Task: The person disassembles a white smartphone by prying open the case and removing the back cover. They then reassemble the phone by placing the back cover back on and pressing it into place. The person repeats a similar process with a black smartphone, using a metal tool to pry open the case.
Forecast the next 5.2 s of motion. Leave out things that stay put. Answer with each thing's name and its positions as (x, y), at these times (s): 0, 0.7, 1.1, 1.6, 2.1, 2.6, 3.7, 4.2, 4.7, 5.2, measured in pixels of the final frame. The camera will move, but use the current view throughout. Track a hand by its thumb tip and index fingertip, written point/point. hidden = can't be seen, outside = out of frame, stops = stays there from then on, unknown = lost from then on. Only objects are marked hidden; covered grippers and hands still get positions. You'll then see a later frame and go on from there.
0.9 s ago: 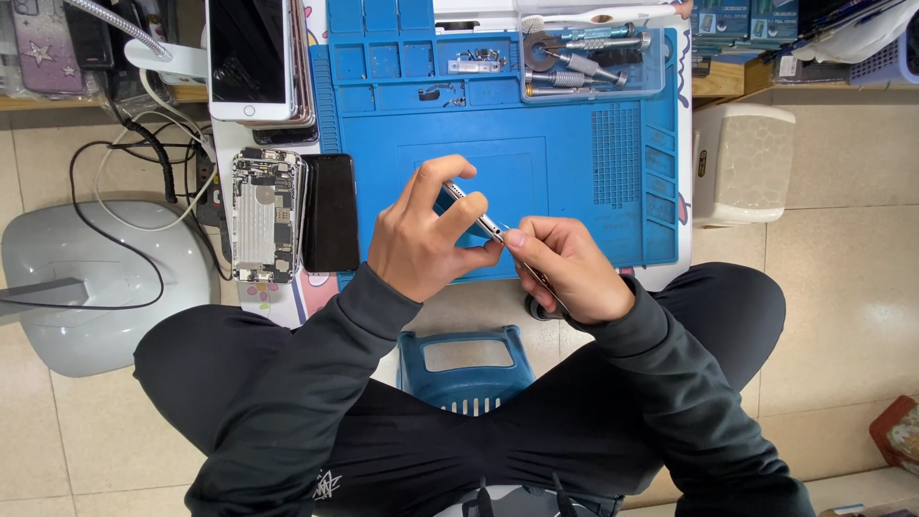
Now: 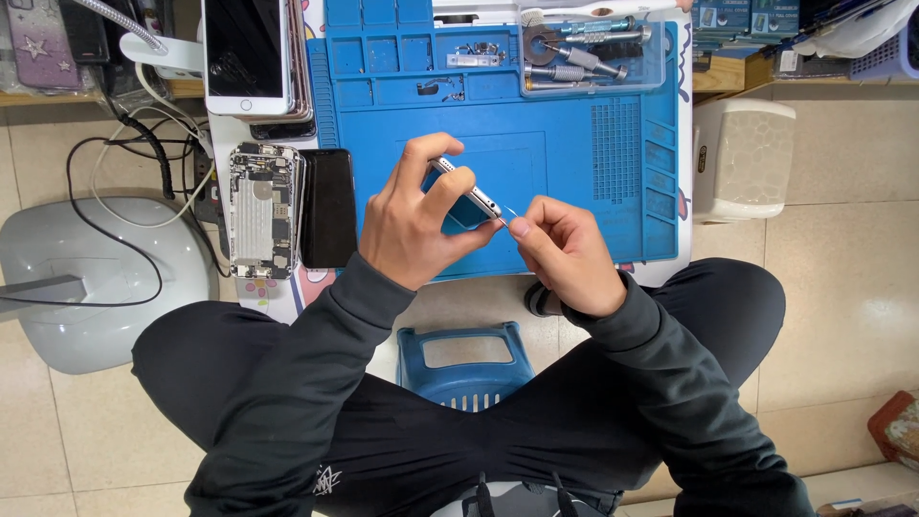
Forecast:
white smartphone: (465, 192) (466, 199) (465, 199) (474, 187) (462, 211) (476, 230) (468, 208) (473, 211) (477, 207) (472, 204)
curved metal tweezers: (521, 225) (512, 232) (516, 256) (522, 220) (534, 214) (551, 215) (523, 255) (533, 268) (519, 251) (523, 248)
left hand: (493, 217)/(469, 188) (488, 220)/(466, 196) (487, 218)/(466, 198) (503, 219)/(456, 162) (489, 223)/(505, 201) (517, 283)/(501, 190) (506, 232)/(469, 203) (511, 235)/(478, 214) (515, 232)/(482, 210) (510, 228)/(479, 203)
right hand: (513, 220)/(525, 250) (499, 225)/(515, 248) (502, 221)/(507, 257) (516, 212)/(521, 244) (530, 205)/(532, 238) (548, 202)/(539, 219) (513, 237)/(511, 256) (517, 246)/(513, 268) (511, 246)/(514, 263) (518, 240)/(519, 263)

